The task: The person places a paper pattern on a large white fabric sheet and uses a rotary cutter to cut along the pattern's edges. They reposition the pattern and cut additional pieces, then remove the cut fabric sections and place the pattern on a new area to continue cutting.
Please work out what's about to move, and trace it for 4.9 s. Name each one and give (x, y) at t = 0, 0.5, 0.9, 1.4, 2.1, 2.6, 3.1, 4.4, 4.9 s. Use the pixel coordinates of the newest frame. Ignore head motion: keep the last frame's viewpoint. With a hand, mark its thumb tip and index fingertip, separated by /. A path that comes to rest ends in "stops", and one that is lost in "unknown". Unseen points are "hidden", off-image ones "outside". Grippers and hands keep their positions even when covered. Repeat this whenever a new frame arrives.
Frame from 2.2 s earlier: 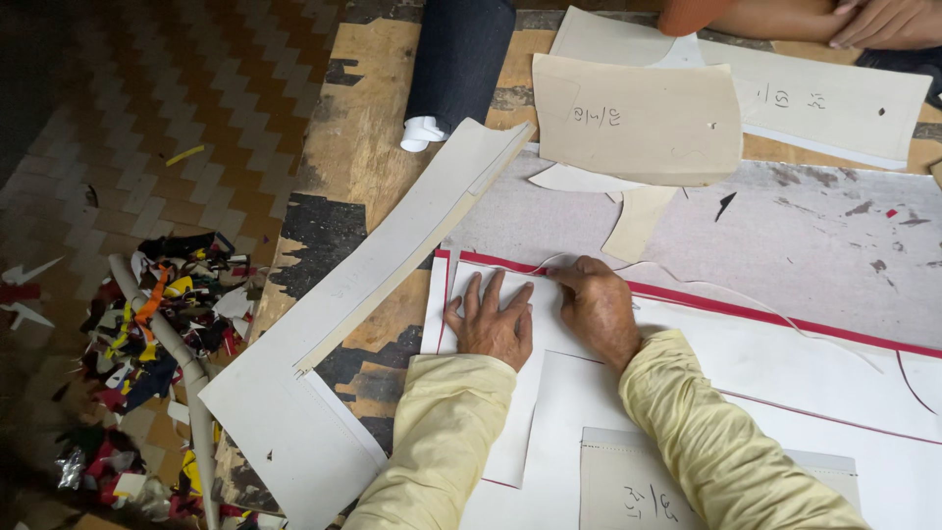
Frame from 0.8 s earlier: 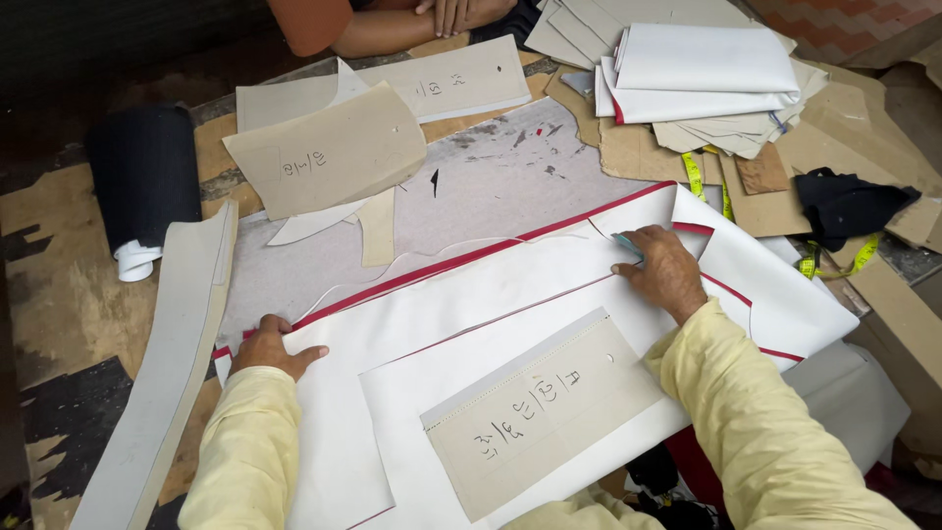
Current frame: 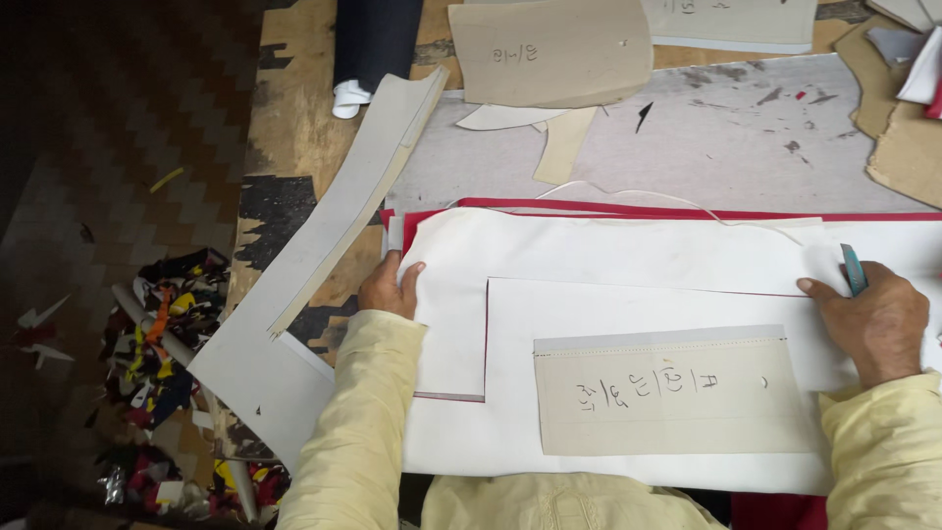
teal craft knife: (854, 271) (854, 256) (853, 243) (892, 265) (933, 250) outside (654, 210) (503, 283) (531, 275)
large white fabric sheet with red backing: (765, 383) (765, 383) (765, 383) (765, 383) (793, 392) (752, 395) stops
L-shaped white and red fabric piece: (567, 247) (564, 236) (556, 245) (606, 244) (695, 236) (643, 233) (545, 250) (521, 218) (518, 207)
left hand: (421, 262)/(405, 257) (420, 263)/(405, 266) (426, 264)/(409, 262) (727, 297)/(744, 246) (815, 277)/(836, 269) (705, 240)/(709, 223) (478, 269)/(477, 222) (485, 241)/(486, 209) (489, 249)/(485, 207)
right hand: (798, 283)/(850, 291) (817, 235)/(838, 249) (807, 246)/(847, 230) (861, 286)/(862, 237) (867, 260)/(873, 237) (934, 253)/(937, 257) (632, 251)/(649, 204) (496, 283)/(508, 264) (519, 280)/(528, 269)

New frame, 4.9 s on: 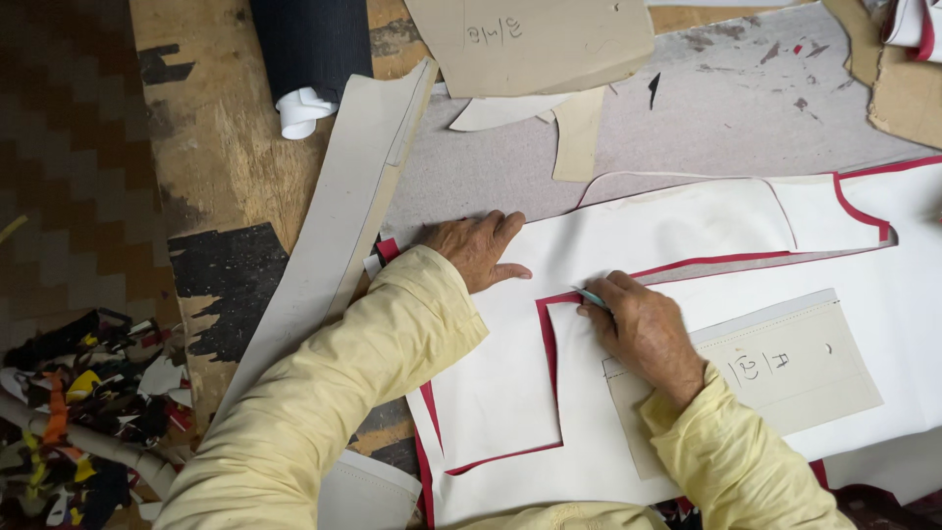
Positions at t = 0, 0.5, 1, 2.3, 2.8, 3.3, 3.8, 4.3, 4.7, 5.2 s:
teal craft knife: (593, 297) (576, 293) (595, 289) (552, 331) (589, 343) (559, 363) (578, 344) (553, 326) (555, 312) (535, 402)
L-shaped white and red fabric piece: (611, 238) (600, 239) (593, 236) (599, 240) (600, 245) (554, 257) (546, 272) (532, 273) (538, 266) (539, 273)
left hand: (528, 273)/(508, 223) (519, 274)/(507, 226) (516, 274)/(506, 225) (513, 275)/(512, 220) (476, 294)/(460, 230) (449, 322)/(419, 306) (475, 387)/(455, 325) (448, 435)/(432, 444) (439, 433)/(452, 405) (435, 429)/(459, 392)
right hand: (582, 307)/(586, 290) (579, 306)/(572, 286) (574, 300)/(556, 293) (542, 327)/(542, 300) (587, 361)/(579, 338) (523, 386)/(544, 325) (525, 352)/(530, 336) (506, 333)/(516, 316) (514, 341)/(539, 320) (525, 411)/(540, 382)

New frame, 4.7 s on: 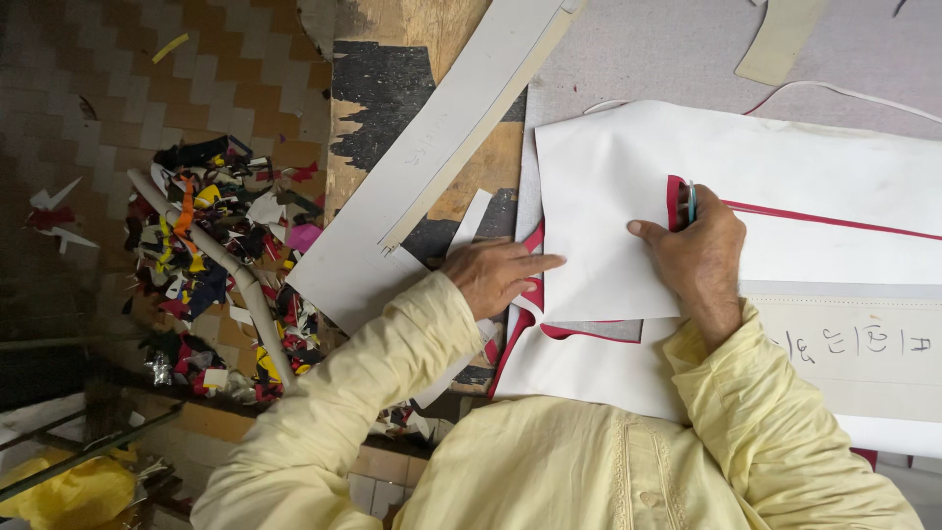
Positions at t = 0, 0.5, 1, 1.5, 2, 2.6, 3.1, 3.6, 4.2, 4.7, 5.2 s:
teal craft knife: (690, 208) (639, 284) (708, 292) (695, 293) (678, 244) (681, 241) (689, 217) (683, 251) (541, 319) (537, 317) (533, 326)
left hand: (531, 286)/(551, 266) (527, 284)/(560, 259) (522, 277)/(561, 259) (517, 278)/(566, 259) (520, 282)/(572, 259) (519, 282)/(571, 259) (514, 286)/(572, 260) (511, 289)/(571, 265) (504, 291)/(568, 264) (502, 295)/(570, 262) (502, 302)/(568, 265)
right hand: (633, 226)/(668, 213) (627, 288)/(650, 268) (674, 278)/(680, 281) (642, 285)/(678, 283) (637, 244)/(664, 246) (634, 243)/(659, 245) (653, 220)/(670, 237) (671, 261)/(686, 239) (532, 315)/(540, 287) (529, 314)/(538, 283) (525, 331)/(529, 297)

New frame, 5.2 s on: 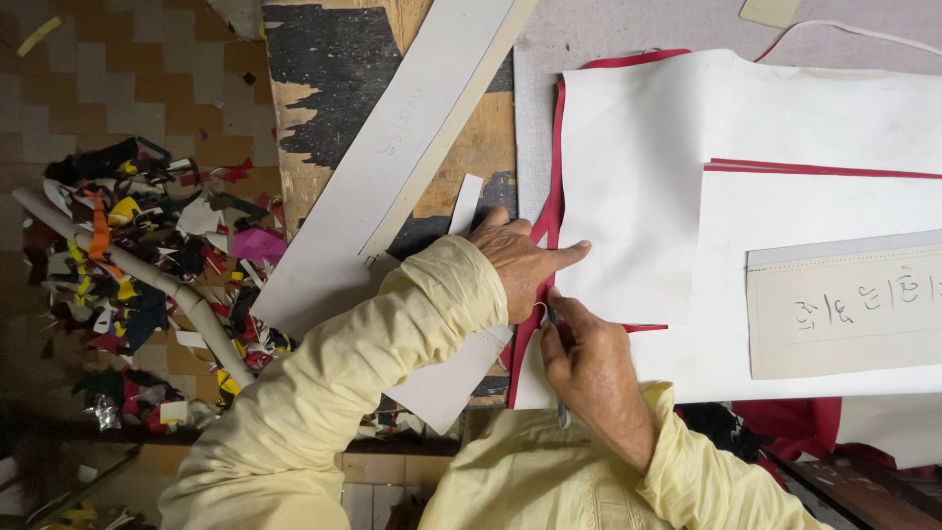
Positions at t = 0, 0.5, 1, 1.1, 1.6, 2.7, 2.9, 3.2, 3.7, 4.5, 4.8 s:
teal craft knife: (558, 327) (566, 359) (715, 207) (687, 203) (647, 284) (581, 326) (650, 280) (901, 147) outside outside outside
L-shaped white and red fabric piece: (721, 118) (721, 118) (715, 117) (711, 112) (702, 111) (702, 111) (702, 111) (702, 111) (733, 120) (657, 142) (689, 104)
long thin white fabric trimming: (861, 29) (861, 29) (861, 29) (861, 29) (861, 29) (861, 29) (861, 29) (861, 29) (861, 29) (861, 29) outside
left hand: (515, 303)/(582, 251) (513, 305)/(576, 260) (568, 345)/(549, 307) (568, 340)/(548, 299) (556, 361)/(561, 304) (543, 359)/(562, 294) (547, 361)/(541, 309) (571, 377)/(546, 321) (621, 187)/(529, 137) (536, 124)/(513, 101) (559, 113)/(538, 90)
right hand: (549, 334)/(547, 294) (563, 371)/(556, 336) (653, 230)/(710, 175) (646, 215)/(693, 168) (652, 300)/(640, 270) (610, 340)/(575, 322) (661, 296)/(636, 279) (861, 169)/(901, 119) outside outside outside

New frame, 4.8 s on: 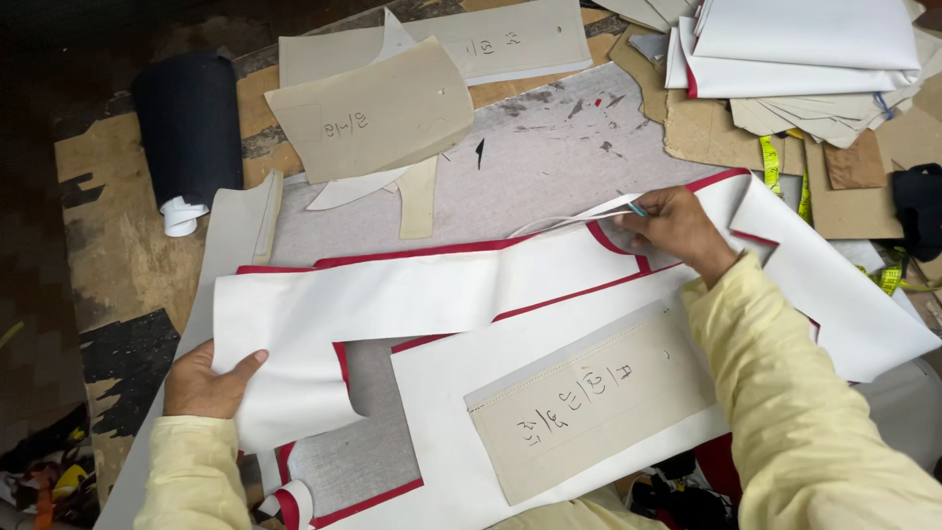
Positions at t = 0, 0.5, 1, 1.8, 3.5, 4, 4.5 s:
teal craft knife: (637, 211) (594, 215) (576, 118) (685, 284) hidden hidden (705, 313)
L-shaped white and red fabric piece: (397, 297) (405, 300) (414, 323) (509, 291) (273, 9) (163, 96) (160, 117)
long thin white fabric trimming: (567, 219) (540, 218) (511, 234) (520, 173) stops
left hand: (263, 355)/(252, 342) (280, 349)/(269, 332) (240, 411)/(235, 386) (422, 318)/(378, 299) (147, 28)/(129, 3) (129, 156)/(122, 155) (505, 490)/(465, 407)
right hand: (619, 217)/(618, 215) (579, 261)/(585, 239) (546, 141)/(550, 146) (664, 280)/(677, 274) unknown

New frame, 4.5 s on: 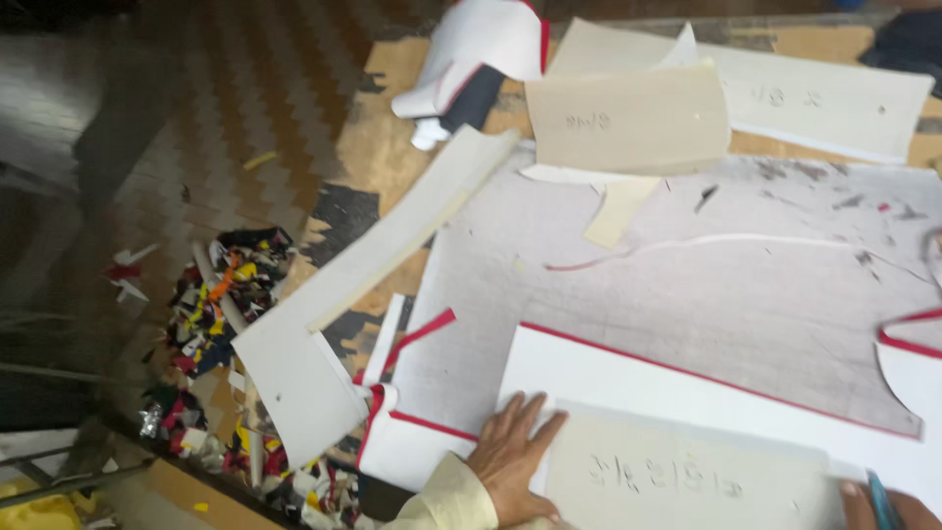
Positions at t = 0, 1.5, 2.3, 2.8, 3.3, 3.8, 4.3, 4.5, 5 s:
teal craft knife: (879, 501) (864, 448) (859, 429) (860, 426) (866, 428) (778, 529) (744, 487) (744, 486) (754, 492)
large white fabric sheet with red backing: (751, 442) (779, 507) (774, 492) (754, 482) (749, 481) (760, 494) stops
rectangular paper pattern marked A (2): (684, 478) (663, 448) (663, 451) (666, 448) (667, 446) (651, 429) (627, 415) stops
left hand: (555, 503)/(560, 411) (530, 356)/(538, 337) (534, 353)/(534, 336) (536, 338)/(535, 331) (536, 336)/(535, 320) (542, 400)/(528, 342) (526, 394)/(522, 343) stops
right hand: (835, 486)/(887, 492) (833, 435)/(852, 432) (825, 424)/(855, 432) (826, 420)/(858, 430) (832, 422)/(860, 430) outside/(764, 484) (701, 505)/(736, 454) (706, 498)/(740, 448) (718, 489)/(748, 447)

